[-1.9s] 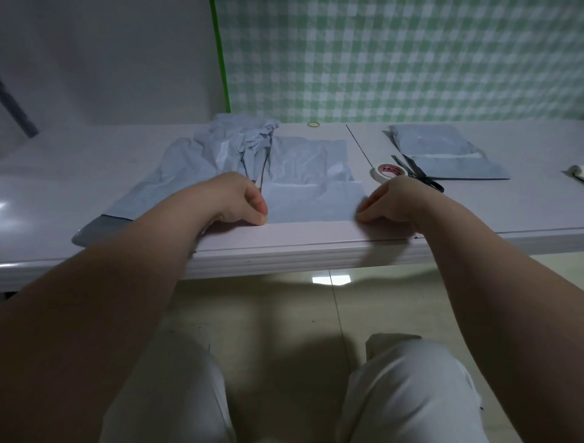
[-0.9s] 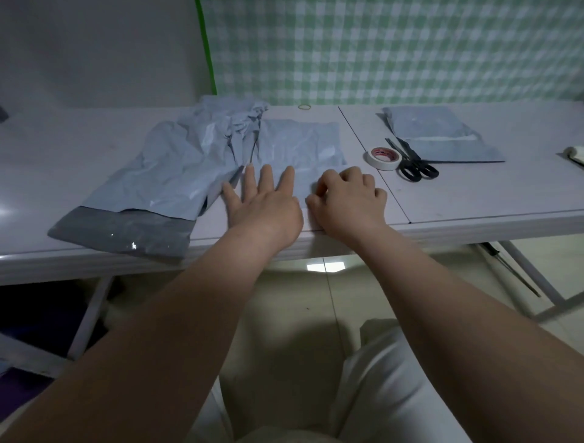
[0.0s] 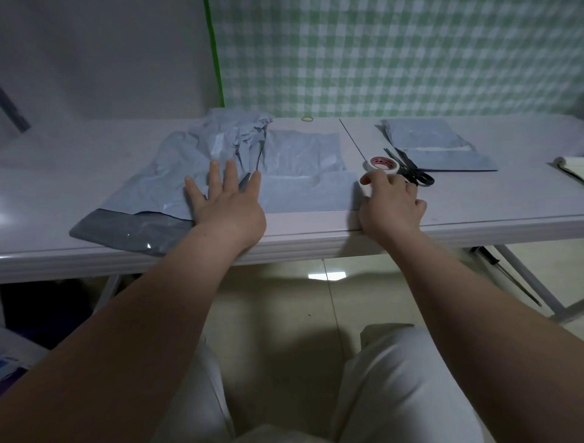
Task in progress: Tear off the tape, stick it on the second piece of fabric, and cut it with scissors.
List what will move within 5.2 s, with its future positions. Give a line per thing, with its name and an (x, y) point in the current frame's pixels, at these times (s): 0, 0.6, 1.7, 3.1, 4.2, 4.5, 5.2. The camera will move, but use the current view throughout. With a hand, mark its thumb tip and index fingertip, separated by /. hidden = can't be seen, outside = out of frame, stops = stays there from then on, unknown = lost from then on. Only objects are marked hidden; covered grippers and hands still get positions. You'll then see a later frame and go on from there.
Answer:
white tape roll: (382, 165) (374, 163) (338, 121) (323, 128) (320, 133) (297, 146) (290, 168)
left hand: (243, 202)/(253, 162) (300, 184)/(295, 200) (325, 130)/(328, 118) (302, 117)/(305, 123) (293, 126)/(292, 131) (268, 145)/(265, 146) (262, 171)/(255, 170)
right hand: (377, 198)/(366, 176) (378, 163)/(370, 160) (353, 102)/(350, 116) (320, 114)/(320, 131) (309, 97)/(316, 131) (278, 125)/(305, 134) (266, 164)/(287, 154)

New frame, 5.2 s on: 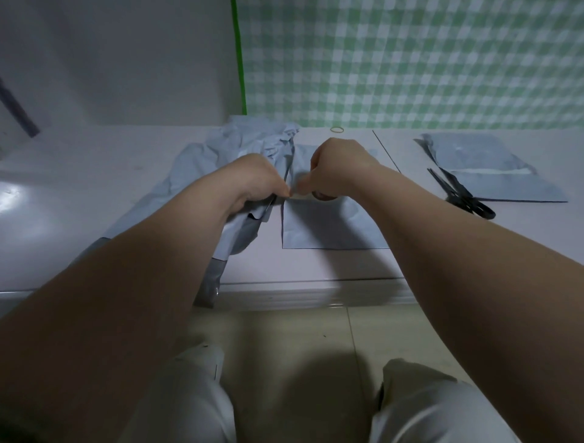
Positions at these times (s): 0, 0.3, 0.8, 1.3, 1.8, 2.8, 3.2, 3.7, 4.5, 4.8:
white tape roll: (324, 194) (321, 201) (321, 202) (323, 191) (323, 196) (320, 201) (322, 197) (321, 199) (314, 200) (316, 197)
left hand: (290, 195)/(281, 192) (288, 199)/(280, 196) (287, 196)/(285, 196) (283, 213)/(289, 199) (281, 215)/(285, 201) (282, 215)/(285, 205) (287, 197)/(285, 201) (288, 206)/(288, 202) (295, 206)/(293, 202) (305, 221)/(295, 194)
right hand: (295, 187)/(320, 177) (294, 191)/(320, 183) (291, 192)/(319, 187) (295, 176)/(315, 183) (294, 183)/(315, 189) (293, 192)/(314, 193) (294, 188)/(318, 184) (293, 188)/(319, 187) (291, 163)/(297, 168) (297, 172)/(317, 190)

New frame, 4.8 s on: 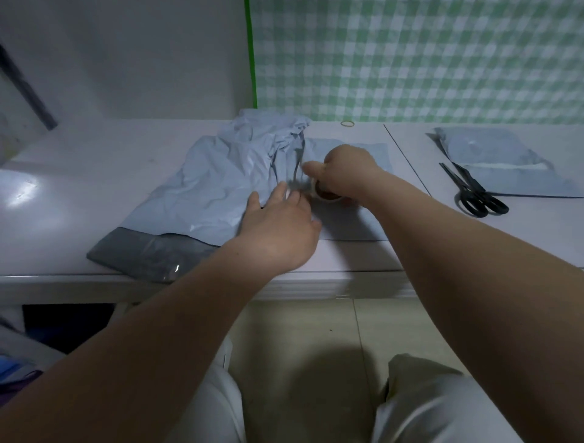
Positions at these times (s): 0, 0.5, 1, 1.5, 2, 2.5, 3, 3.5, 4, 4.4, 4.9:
white tape roll: (327, 190) (328, 190) (341, 191) (338, 187) (335, 184) (347, 187) (357, 185) (356, 185) (351, 184) (357, 181) (369, 182)
left hand: (315, 214)/(306, 187) (320, 216)/(306, 187) (319, 216)/(304, 185) (327, 216)/(305, 187) (342, 219)/(318, 192) (344, 220)/(318, 188) (343, 219)/(319, 186) (355, 215)/(321, 185) (358, 217)/(332, 186) stops
right hand: (308, 165)/(327, 184) (308, 164)/(336, 175) (321, 171)/(341, 175) (327, 159)/(335, 170) (314, 165)/(331, 175) (329, 175)/(338, 175) (336, 180)/(351, 176) (339, 160)/(352, 170) (331, 173)/(348, 180) (342, 178)/(357, 179) (356, 183)/(366, 178)

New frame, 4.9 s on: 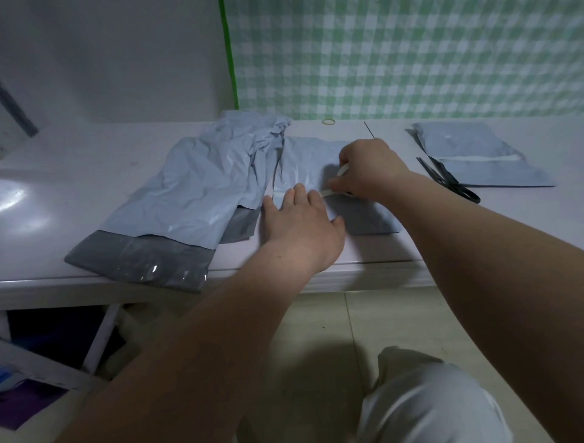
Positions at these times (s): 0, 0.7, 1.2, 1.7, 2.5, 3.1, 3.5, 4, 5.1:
white tape roll: (346, 178) (349, 181) (345, 178) (362, 175) (364, 180) (364, 178) (364, 177) (378, 175) (381, 179)
left hand: (336, 211)/(310, 182) (347, 208)/(322, 181) (348, 211)/(325, 181) (350, 210)/(325, 181) (361, 209)/(336, 182) (366, 212)/(342, 182) (365, 213)/(342, 183) (365, 212)/(342, 182) (382, 209)/(357, 180)
right hand: (334, 179)/(344, 174) (326, 163)/(362, 175) (331, 177)/(350, 177) (351, 181)/(363, 177) (346, 155)/(361, 164) (344, 167)/(370, 179) (354, 176)/(363, 175) (371, 175)/(384, 176) (359, 170)/(379, 172)

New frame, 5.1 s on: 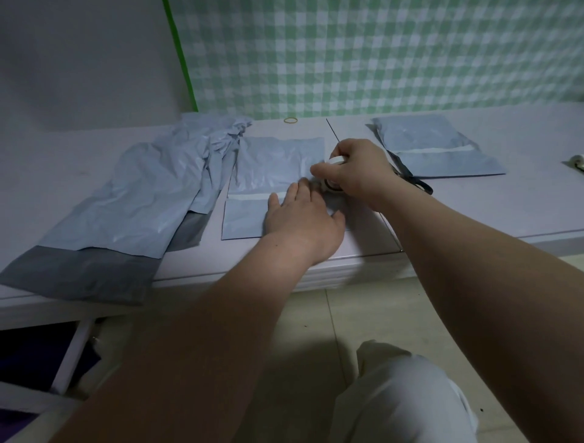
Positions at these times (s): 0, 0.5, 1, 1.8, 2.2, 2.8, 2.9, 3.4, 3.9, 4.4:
white tape roll: (334, 175) (344, 175) (350, 173) (346, 170) (339, 172) (327, 169) (327, 169) (331, 168) (337, 171) (349, 171)
black scissors: (412, 178) hidden hidden hidden (402, 180) (385, 171) (384, 179) (382, 161) (357, 151) (381, 156)
left hand: (337, 205)/(313, 177) (339, 207)/(314, 177) (339, 206)/(319, 178) (333, 172)/(321, 162) (328, 176)/(328, 176) (319, 177)/(321, 175) (318, 177)/(320, 177) (320, 169)/(323, 167) (332, 163)/(332, 157) (327, 191)/(337, 190)
right hand: (312, 167)/(331, 169) (323, 174)/(336, 167) (323, 178)/(345, 172) (347, 136)/(352, 158) (411, 166)/(406, 168) (376, 175)/(392, 171) (367, 184)/(389, 177) (355, 169)/(387, 171) (351, 168)/(363, 147) (367, 168)/(376, 158)

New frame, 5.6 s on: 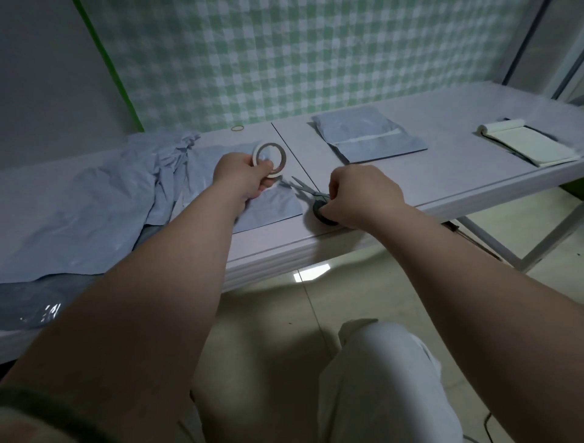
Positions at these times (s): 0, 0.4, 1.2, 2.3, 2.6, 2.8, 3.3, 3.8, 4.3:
white tape roll: (269, 160) (271, 159) (271, 159) (274, 138) (290, 134) (299, 148) hidden hidden hidden
black scissors: (318, 198) (307, 193) (304, 191) (318, 194) (318, 194) (318, 194) (318, 194) (318, 194) hidden
folded grey plastic fabric: (255, 201) (255, 201) (255, 201) (255, 201) (255, 201) (255, 201) (255, 201) (242, 190) (243, 198)
left hand: (271, 160)/(271, 171) (270, 161)/(271, 167) (270, 160)/(271, 167) (271, 144)/(276, 150) (270, 123)/(273, 137) (256, 140)/(267, 141) (258, 202)/(237, 177) (222, 173)/(213, 181) (199, 155)/(195, 156)
right hand: (331, 204)/(332, 198) (326, 195)/(321, 186) (322, 190)/(313, 179) (291, 137)/(288, 135) (296, 133)/(299, 137) (304, 147)/(312, 152) (274, 166)/(282, 157) (288, 153)/(281, 153) (265, 139)/(270, 148)

